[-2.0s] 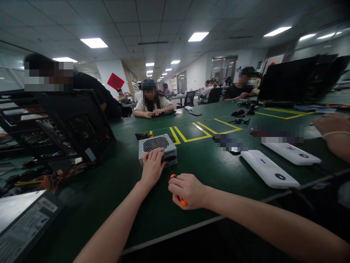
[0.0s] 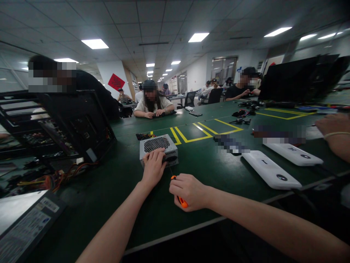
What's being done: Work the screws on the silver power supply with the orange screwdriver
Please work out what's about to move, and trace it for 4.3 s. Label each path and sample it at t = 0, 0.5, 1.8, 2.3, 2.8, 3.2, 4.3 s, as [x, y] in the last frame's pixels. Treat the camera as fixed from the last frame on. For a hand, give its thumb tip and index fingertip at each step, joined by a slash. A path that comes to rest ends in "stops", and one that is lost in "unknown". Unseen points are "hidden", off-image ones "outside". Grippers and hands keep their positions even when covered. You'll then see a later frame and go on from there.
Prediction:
right hand: [175, 197]/[173, 195] [175, 196]/[173, 195] [173, 202]/[170, 193] [171, 194]/[168, 190] [171, 199]/[167, 190] [172, 193]/[171, 188] [174, 199]/[165, 189]

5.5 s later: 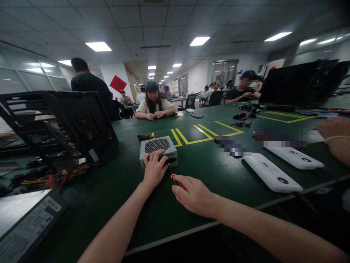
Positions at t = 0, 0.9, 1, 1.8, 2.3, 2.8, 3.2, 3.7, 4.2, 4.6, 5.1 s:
orange and black screwdriver: [177, 183] [177, 182] [179, 179] [177, 182] [175, 185] [172, 187] [177, 184] [185, 181] [178, 188] stops
right hand: [177, 191]/[175, 189] [179, 190]/[176, 188] [180, 188]/[176, 186] [177, 191]/[175, 190] [174, 193]/[170, 193] [172, 195]/[170, 198] [177, 193]/[174, 191] [186, 184]/[181, 180] [172, 181]/[174, 182] [173, 178]/[172, 182] [173, 178]/[171, 181]

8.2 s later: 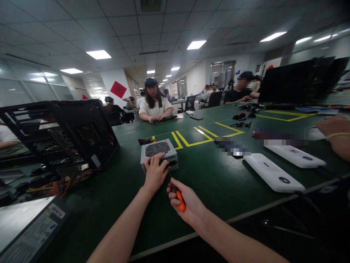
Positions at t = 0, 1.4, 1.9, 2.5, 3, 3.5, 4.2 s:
orange and black screwdriver: [176, 191] [178, 191] [177, 191] [178, 189] [180, 189] [182, 188] [172, 180]
right hand: [173, 180]/[169, 184] [174, 181]/[173, 183] [176, 182]/[169, 184] [176, 179]/[174, 183] [178, 181]/[177, 183] [180, 181]/[179, 179] [175, 190]/[166, 179]

